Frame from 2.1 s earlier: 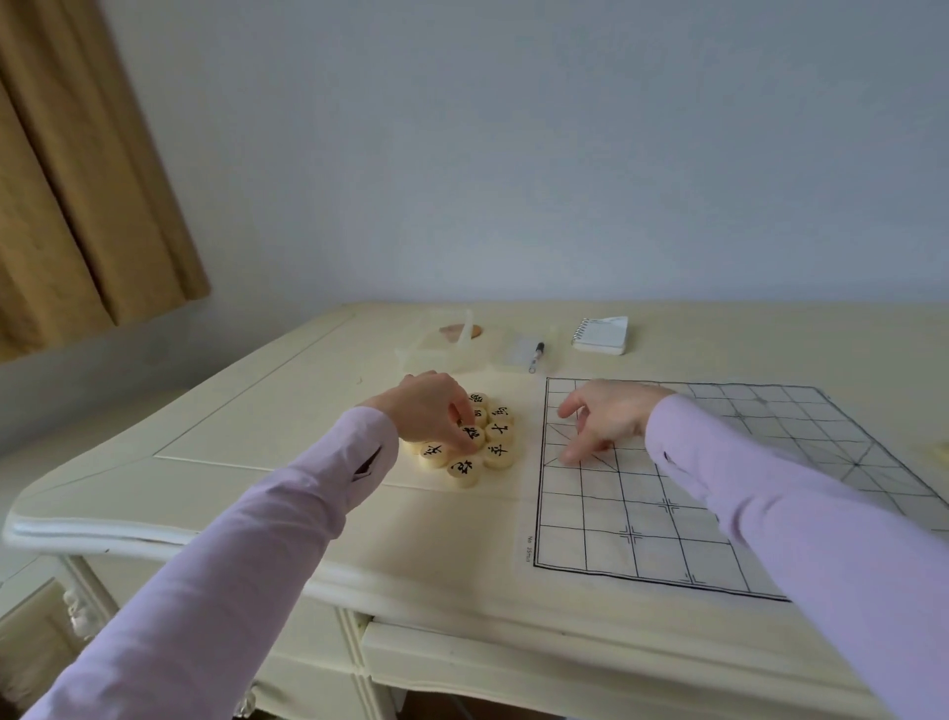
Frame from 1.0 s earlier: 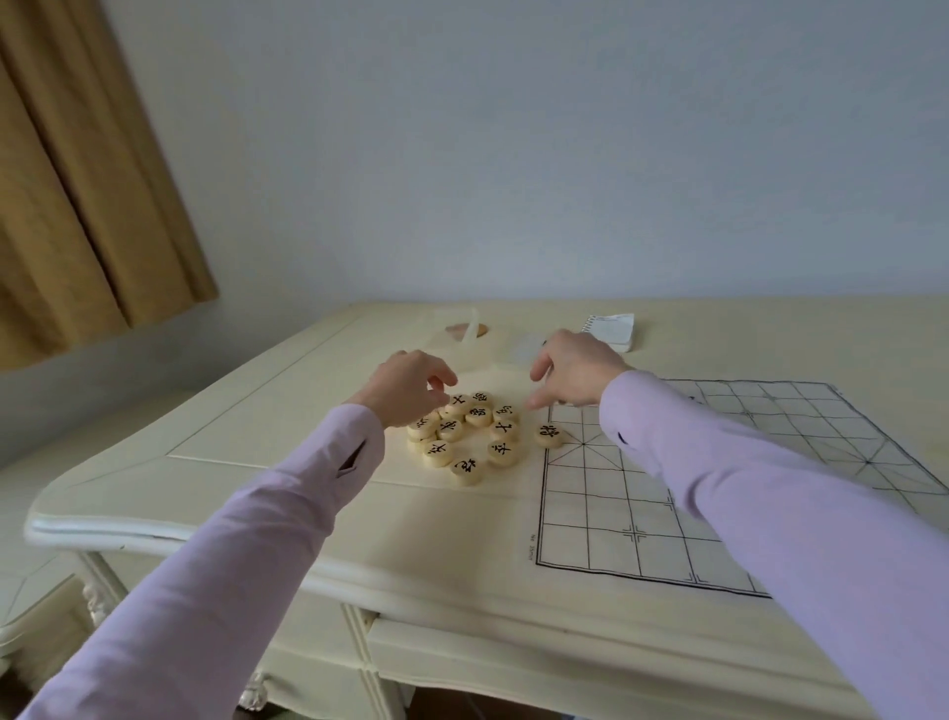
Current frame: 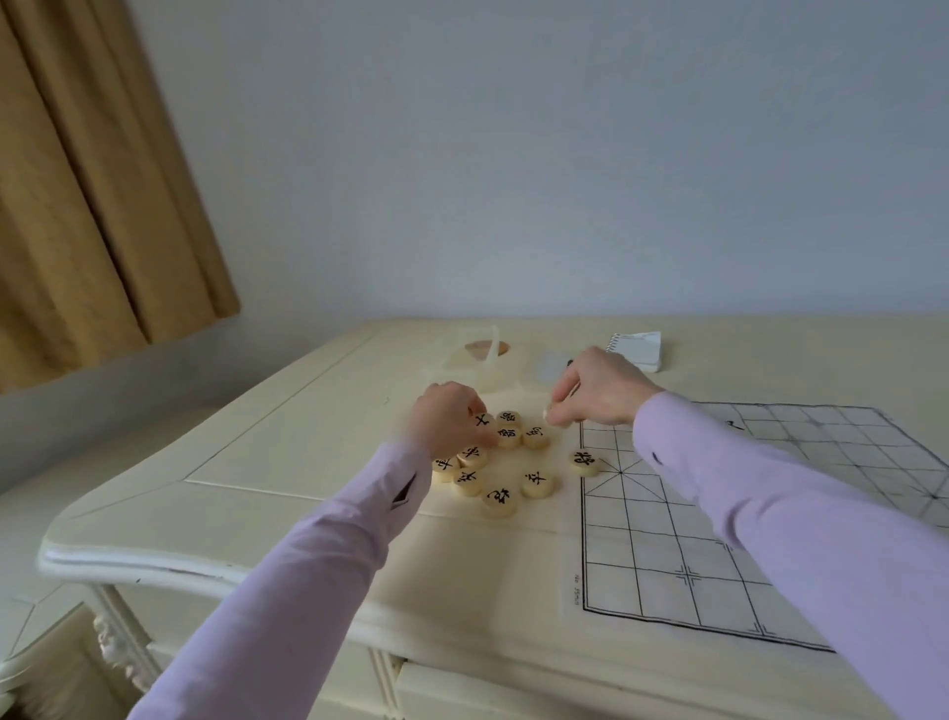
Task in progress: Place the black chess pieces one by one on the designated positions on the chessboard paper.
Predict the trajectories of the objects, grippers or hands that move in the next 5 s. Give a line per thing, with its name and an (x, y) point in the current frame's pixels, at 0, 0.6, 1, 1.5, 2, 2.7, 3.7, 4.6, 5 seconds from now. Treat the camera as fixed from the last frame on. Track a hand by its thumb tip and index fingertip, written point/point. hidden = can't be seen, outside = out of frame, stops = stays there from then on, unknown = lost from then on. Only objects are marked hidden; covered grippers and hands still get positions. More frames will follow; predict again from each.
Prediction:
black advisor chess piece: (552, 414) (589, 438) stops
black advisor chess piece: (482, 422) (514, 416) (567, 460) (581, 490) stops
left hand: (500, 431)/(481, 407) (524, 431)/(528, 402) (578, 482)/(574, 446) (588, 500)/(580, 470) (528, 435)/(527, 426) (468, 470)/(484, 448) (435, 412)/(481, 409) (427, 402)/(457, 403) (426, 409)/(450, 414)
right hand: (550, 421)/(551, 410) (576, 438)/(576, 421) (599, 414)/(601, 416) (600, 428)/(604, 429) (565, 425)/(563, 410) (529, 498)/(504, 466) (543, 400)/(502, 391) (531, 439)/(521, 416) (521, 485)/(503, 466)

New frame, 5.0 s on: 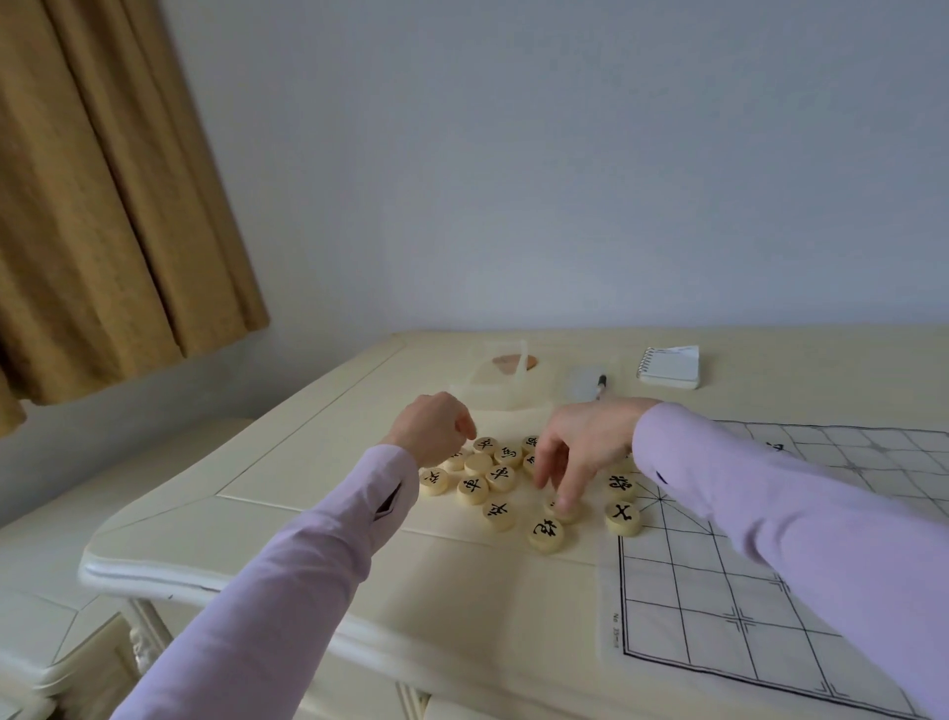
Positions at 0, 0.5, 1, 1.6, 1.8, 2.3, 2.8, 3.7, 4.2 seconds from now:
black cannon chess piece: (546, 534) (546, 534) (546, 534) (546, 534) (546, 534) (546, 534) (550, 544) (814, 530) (777, 487)
black cannon chess piece: (477, 463) (476, 464) (484, 469) (472, 476) (474, 475) (464, 442) (465, 446) (736, 597) (737, 607)
left hand: (453, 427)/(477, 433) (485, 461)/(488, 455) (489, 461)/(466, 480) (457, 451)/(460, 457) (470, 463)/(474, 452) (476, 445)/(461, 438) (480, 454)/(468, 441) (756, 623)/(753, 584) (753, 495)/(759, 427)
right hand: (552, 511)/(533, 489) (545, 507)/(533, 481) (547, 507)/(548, 486) (547, 506)/(535, 479) (576, 507)/(557, 477) (530, 487)/(524, 468) (541, 551)/(564, 534) (778, 530)/(800, 532) (745, 486)/(757, 489)

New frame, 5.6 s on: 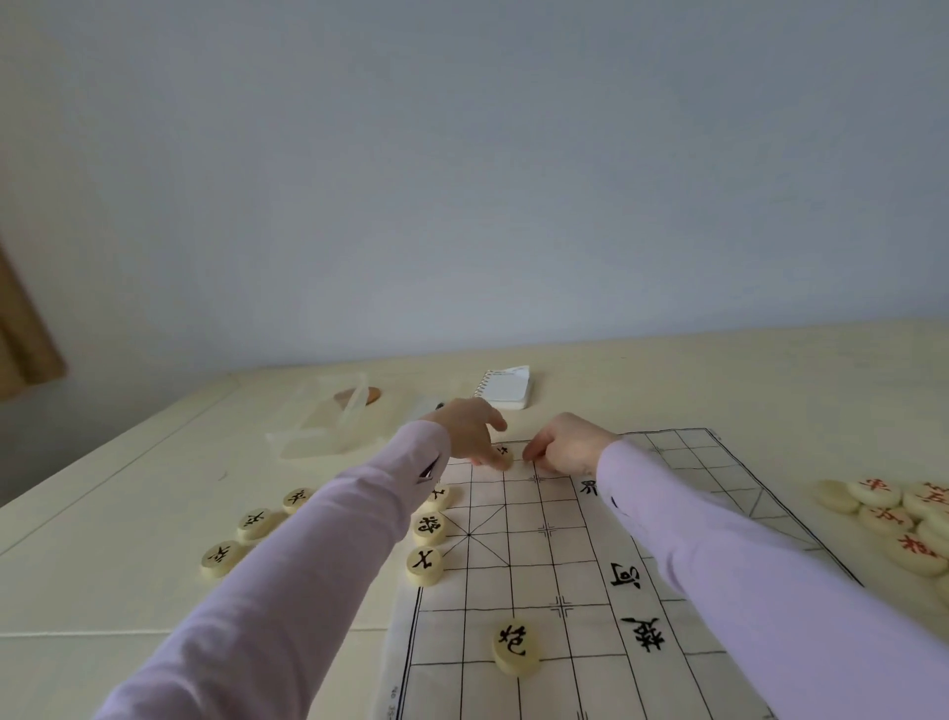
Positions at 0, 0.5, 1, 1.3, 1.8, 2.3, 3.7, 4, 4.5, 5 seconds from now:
black chariot chess piece: (320, 541) (320, 541) (320, 541) (320, 541) (320, 541) (318, 543) (195, 531) (220, 525) (270, 495) (415, 435)
black chariot chess piece: (245, 584) (245, 584) (245, 584) (245, 584) (245, 584) (245, 584) (243, 582) (261, 533) (347, 458) (483, 436)
left hand: (510, 462)/(504, 429) (375, 437)/(377, 420) (249, 507)/(283, 490) (241, 506)/(278, 497) (185, 512)/(235, 505) (322, 541)/(317, 522) (207, 533)/(210, 520) (230, 534)/(239, 509) (278, 514)/(290, 477) (409, 453)/(418, 426)
right hand: (541, 456)/(521, 456) (448, 472)/(436, 455) (352, 530)/(328, 527) (364, 496)/(339, 495) (367, 488)/(334, 512) (365, 495)/(332, 517) (216, 614)/(246, 566) (232, 561)/(263, 537) (339, 490)/(327, 453) (469, 454)/(474, 434)

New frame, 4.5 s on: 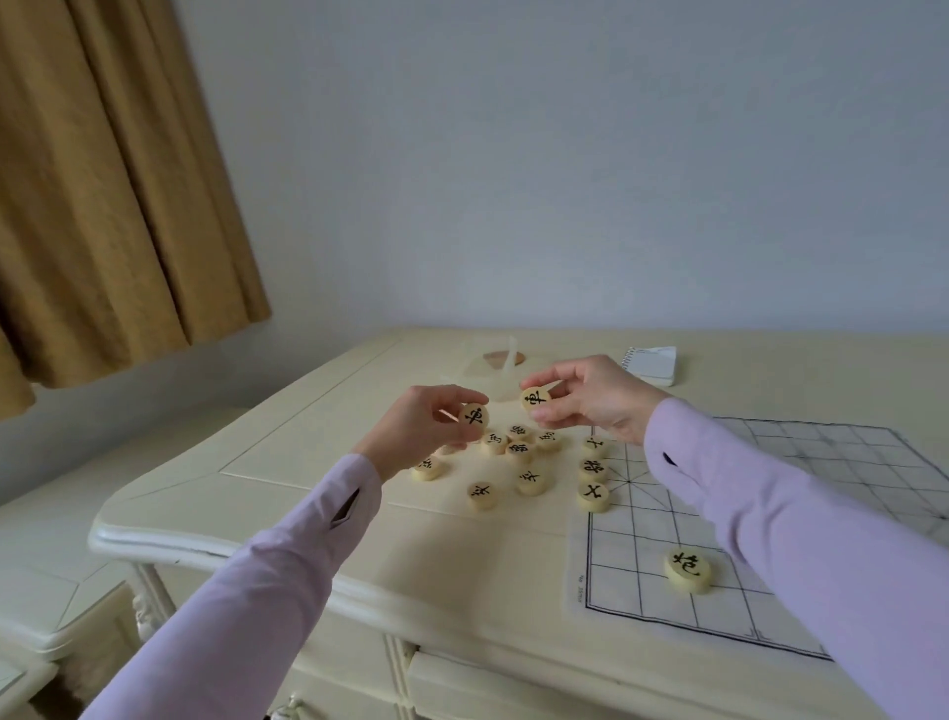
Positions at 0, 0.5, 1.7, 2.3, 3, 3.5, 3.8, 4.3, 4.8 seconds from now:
black chariot chess piece: (474, 417) (580, 392) (597, 407) stops
black chariot chess piece: (535, 398) (645, 401) (642, 434) (605, 439) (588, 596) stops
black soldier chess piece: (529, 482) (529, 482) (529, 482) (529, 482) (529, 482) (529, 482) (532, 477) (527, 481) (545, 452)
left hand: (480, 433)/(490, 406) (576, 405)/(584, 384) (602, 404)/(602, 389) (617, 460)/(617, 434) (579, 624)/(610, 583) (504, 487)/(496, 463) (496, 504)/(496, 476) (490, 510)/(496, 460) (509, 509)/(502, 475)
right hand: (534, 420)/(521, 391) (637, 413)/(636, 398) (638, 444)/(631, 430) (609, 440)/(598, 448) (605, 529)/(583, 519) (538, 463)/(527, 443) (531, 481)/(527, 470) (523, 497)/(509, 450) (533, 467)/(533, 453)

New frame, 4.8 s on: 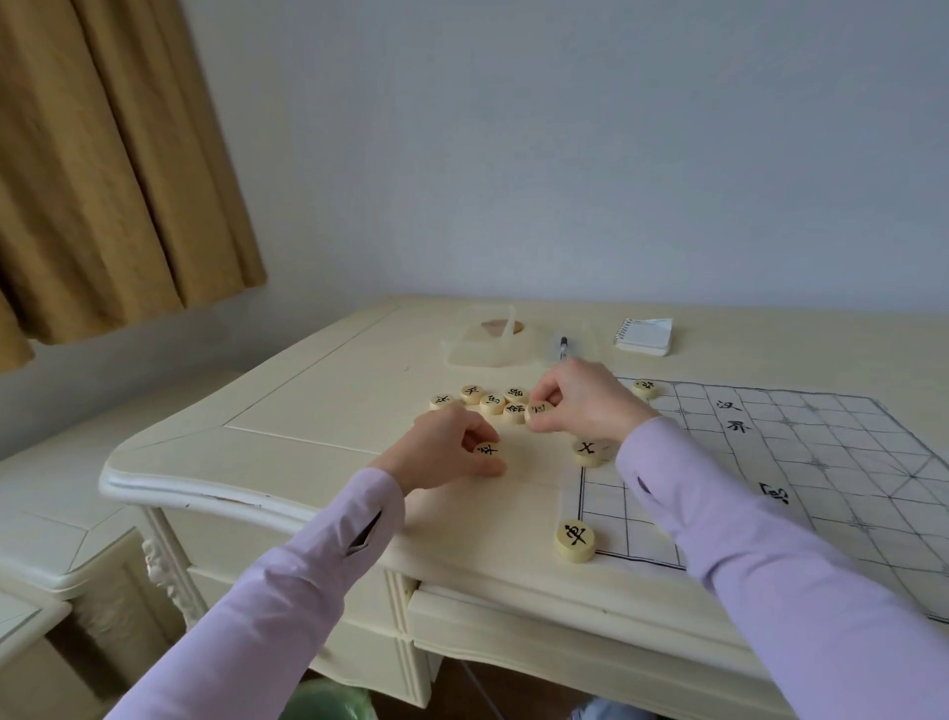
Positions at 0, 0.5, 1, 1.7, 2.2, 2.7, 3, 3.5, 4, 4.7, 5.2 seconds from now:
black soldier chess piece: (488, 451) (526, 431) (538, 410) (683, 363) (682, 374) stops
black soldier chess piece: (540, 411) (571, 403) (650, 389) (740, 379) (734, 373) (720, 374) (702, 370) (688, 401) stops
left hand: (504, 464)/(498, 434) (529, 448)/(536, 409) (547, 424)/(558, 398) (694, 366)/(689, 356) (686, 377)/(692, 366) (695, 365)/(719, 343) (705, 387)/(708, 368) (698, 418)/(683, 394) (647, 361)/(639, 347) (437, 374)/(467, 375) (399, 394)/(429, 400)
right hand: (528, 425)/(529, 412) (572, 427)/(554, 391) (641, 389)/(647, 383) (727, 379)/(745, 390) (721, 378)/(731, 376) (706, 377)/(716, 363) (699, 387)/(691, 374) (724, 392)/(704, 383) (713, 378)/(701, 367) (577, 375)/(541, 375) (550, 385)/(511, 407)

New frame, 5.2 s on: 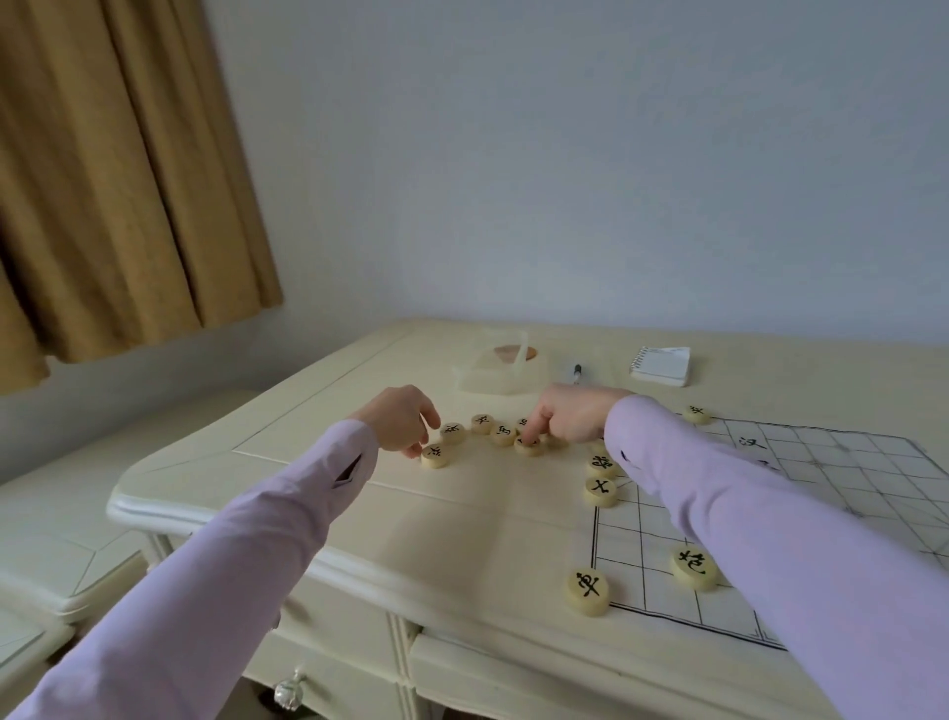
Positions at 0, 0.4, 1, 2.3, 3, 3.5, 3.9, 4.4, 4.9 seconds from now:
black horse chess piece: (504, 434) (504, 434) (504, 434) (504, 434) (504, 435) (509, 408) (551, 430) (568, 491) (594, 545)
black horse chess piece: (557, 435) (557, 435) (557, 435) (557, 435) (554, 433) (589, 411) (608, 422) (618, 435) (637, 457)
left hand: (406, 423)/(437, 430) (403, 427)/(440, 427) (460, 414)/(500, 410) (478, 402)/(502, 399) (509, 431)/(509, 418) (514, 402)/(504, 394) (554, 441)/(550, 414) (564, 486)/(577, 475) (585, 536)/(595, 529)
right hand: (562, 418)/(521, 439) (557, 415)/(515, 441) (556, 406)/(514, 398) (564, 432)/(553, 409) (548, 438)/(550, 421) (585, 427)/(583, 408) (608, 446)/(594, 410) (623, 458)/(604, 423) (638, 476)/(619, 446)

